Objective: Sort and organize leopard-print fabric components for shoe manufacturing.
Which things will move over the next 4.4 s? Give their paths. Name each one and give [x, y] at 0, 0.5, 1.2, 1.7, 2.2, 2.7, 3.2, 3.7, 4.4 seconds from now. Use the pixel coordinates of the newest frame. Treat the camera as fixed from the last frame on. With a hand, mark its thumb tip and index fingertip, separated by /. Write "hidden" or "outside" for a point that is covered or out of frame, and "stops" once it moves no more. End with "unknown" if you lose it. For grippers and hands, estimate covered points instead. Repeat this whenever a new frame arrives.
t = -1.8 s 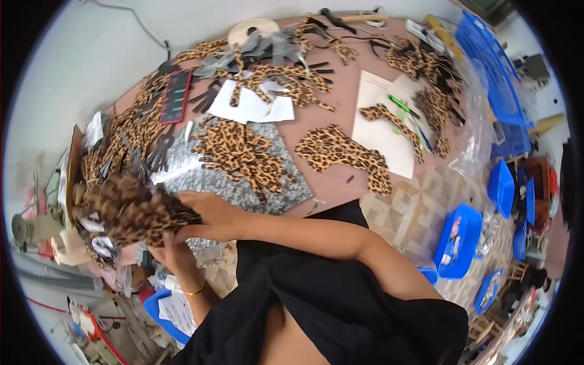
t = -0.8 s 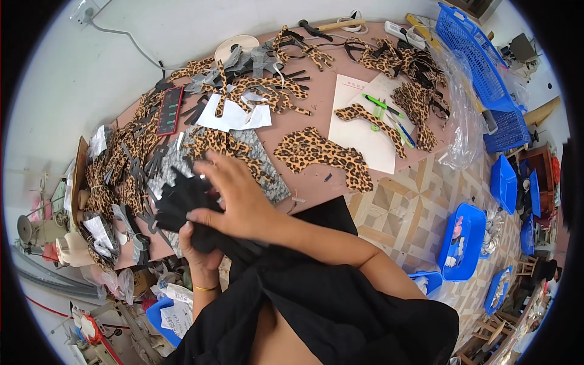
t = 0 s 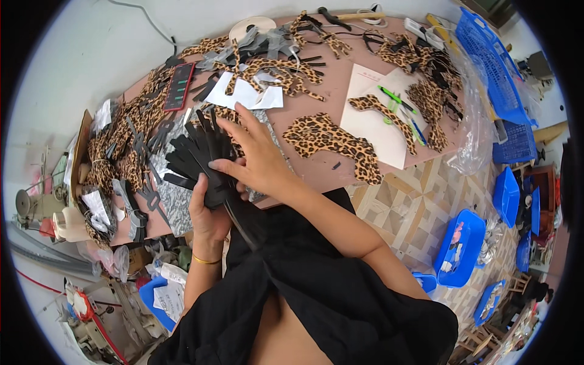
stack of black-backed leopard-print strap pieces: [210, 169] [205, 173] [207, 173] [203, 172] [206, 174] [205, 173] [195, 185] [195, 197] [184, 205]
left hand: [192, 177]/[228, 162] [198, 172]/[212, 159] [194, 170]/[211, 156] [196, 172]/[211, 158] [195, 176]/[209, 162] [209, 182]/[218, 172] [176, 182]/[199, 166] [182, 190]/[198, 175] [170, 196]/[190, 183]
right hand: [214, 167]/[223, 120] [218, 192]/[216, 156] [225, 179]/[221, 158] [219, 188]/[220, 159] [227, 167]/[221, 158] [216, 179]/[223, 157] [232, 153]/[227, 144] [248, 142]/[237, 132] [203, 161]/[205, 155]

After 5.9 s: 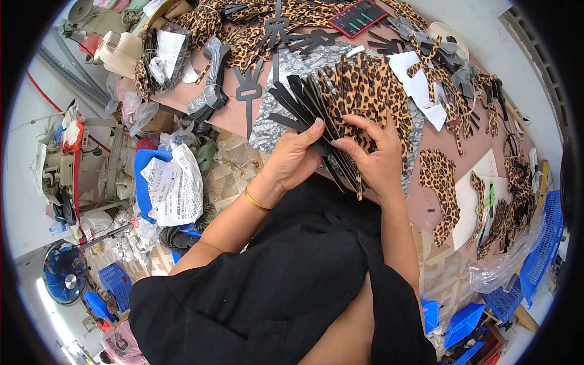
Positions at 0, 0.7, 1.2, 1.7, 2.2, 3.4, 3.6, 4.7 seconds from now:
stack of black-backed leopard-print strap pieces: [330, 123] [336, 120] [335, 119] [339, 116] [342, 109] [473, 173] [523, 256] [503, 218]
left hand: [319, 117]/[338, 111] [314, 115]/[336, 114] [296, 108]/[330, 107] [307, 118]/[334, 111] [313, 123]/[328, 118] [439, 157]/[444, 145] [423, 152]/[427, 139] [390, 159]/[393, 148]
right hand: [336, 143]/[349, 119] [324, 161]/[338, 125] [338, 144]/[338, 126] [327, 149]/[342, 122] [346, 131]/[352, 121] [467, 198]/[472, 178] [516, 255]/[519, 252] [433, 204]/[453, 187]

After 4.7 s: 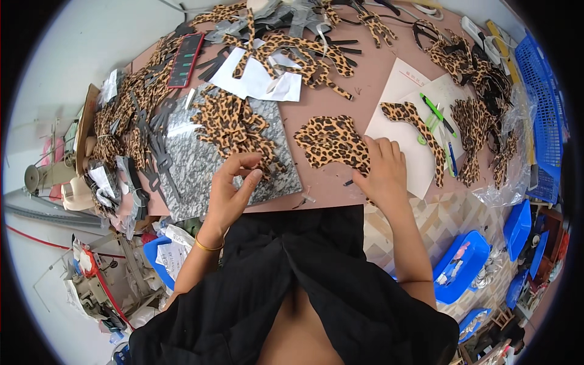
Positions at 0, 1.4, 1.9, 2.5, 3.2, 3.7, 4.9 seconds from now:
loose pile of leopard-print strap pieces: [233, 126] [207, 131] [147, 149] stops
flat leopard-print shoe upper pieces: [336, 143] [375, 136] stops
large tied bundle of leopard-print pieces: [104, 150] [104, 150] [104, 144] [105, 137] [80, 162] [196, 141] [217, 146]
narrow tied bundle of leopard and black straps: hidden [121, 119] [121, 119] [121, 119] [121, 119] [121, 119] [136, 98]
left hand: [257, 171]/[257, 158] [200, 137]/[201, 125] [104, 127]/[100, 127] [102, 135]/[97, 136] [75, 159]/[91, 133] [156, 182]/[148, 137] [139, 114]/[126, 101]
right hand: [357, 169]/[368, 137] [229, 136]/[232, 127] [223, 154]/[216, 149] [224, 155]/[220, 151] [213, 153]/[210, 141] [259, 113]/[249, 111] [245, 139]/[229, 149]

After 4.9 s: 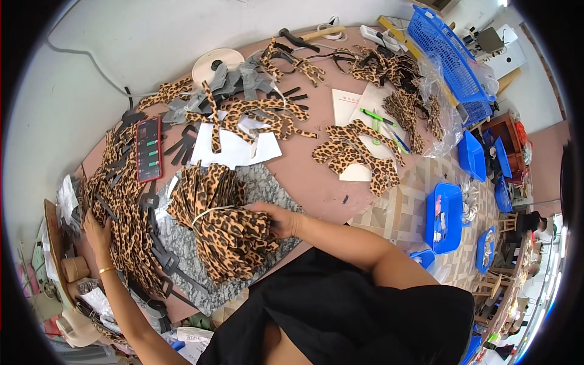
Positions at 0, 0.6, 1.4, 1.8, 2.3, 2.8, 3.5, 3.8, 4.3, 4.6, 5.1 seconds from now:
narrow tied bundle of leopard and black straps: [99, 203] [94, 216] [95, 226] [69, 254] [77, 262] [114, 252] stops
left hand: [105, 220]/[87, 208] [95, 215]/[95, 220] [92, 222]/[93, 218] [67, 255]/[71, 240] [88, 264]/[78, 247] [92, 216]/[79, 206] [116, 281]/[99, 288] [124, 282]/[106, 292] [119, 291]/[107, 301] [119, 298]/[101, 305] [119, 297]/[99, 303]
right hand: [245, 204]/[230, 220] [239, 209]/[225, 228] [266, 196]/[250, 209] [271, 187]/[251, 204] [273, 184]/[250, 201] [275, 183]/[254, 200] [255, 187]/[242, 202] [252, 189]/[241, 204] [266, 189]/[254, 201] [243, 213]/[234, 225] [235, 218]/[225, 232]

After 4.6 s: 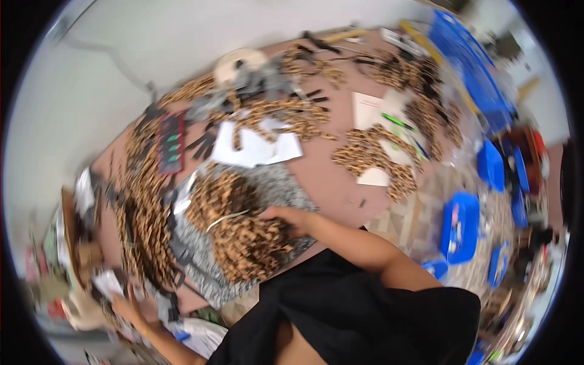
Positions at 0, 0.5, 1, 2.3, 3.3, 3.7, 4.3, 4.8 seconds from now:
clear bag of pieces with white label: [109, 285] [106, 285] [108, 285] [98, 226] stops
small bundle of leopard and black straps: [115, 321] [115, 321] [115, 321] [115, 321] [119, 317] [108, 311] stops
brown paper envelope: [70, 233] [70, 233] [70, 233] [70, 233] [70, 233] [70, 233] [72, 228] [43, 254]
left hand: [128, 287]/[109, 293] [128, 286]/[107, 290] [129, 287]/[109, 291] [102, 225]/[98, 228] [116, 295]/[107, 308] [108, 318]/[106, 313] [92, 270]/[69, 271] [56, 267]/[47, 263]
right hand: [258, 214]/[248, 224] [249, 219]/[238, 232] [255, 215]/[243, 230] unknown

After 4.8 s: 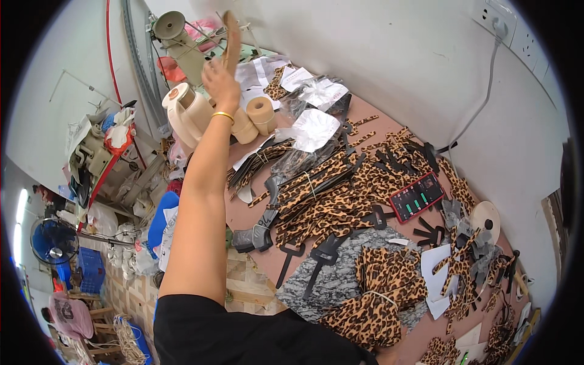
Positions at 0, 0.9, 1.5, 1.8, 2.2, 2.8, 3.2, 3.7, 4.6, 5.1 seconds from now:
large tied bundle of leopard-print pieces: hidden hidden [365, 300] [360, 293] [365, 298] [398, 302] [411, 297] [404, 304] [404, 304] [412, 301]
clear bag of pieces with white label: [312, 133] [312, 133] [312, 133] [312, 133] [312, 133] [309, 137] [306, 140] [313, 137] [294, 115] [300, 128]
knotted clear bag of pieces with white label: [323, 96] [325, 99] [318, 96] [308, 92] [300, 63] [346, 170] [335, 307] stops
brown paper envelope: [231, 50] [258, 80] [258, 80] [258, 80] [258, 80] [258, 80] [258, 80] [258, 80] [258, 80] hidden
tied bundle of gray curved pieces: [262, 224] [262, 224] [262, 224] [262, 224] [262, 224] [262, 224] [262, 224] [262, 224] [262, 224] [265, 212]
left hand: [230, 74]/[229, 60] [322, 108]/[306, 96] [300, 100]/[294, 100] [293, 88]/[286, 84] [279, 51]/[272, 52] [322, 134]/[326, 119] [348, 171]/[333, 156] [304, 162]/[307, 155] [290, 89]/[283, 88] [261, 220]/[262, 191]

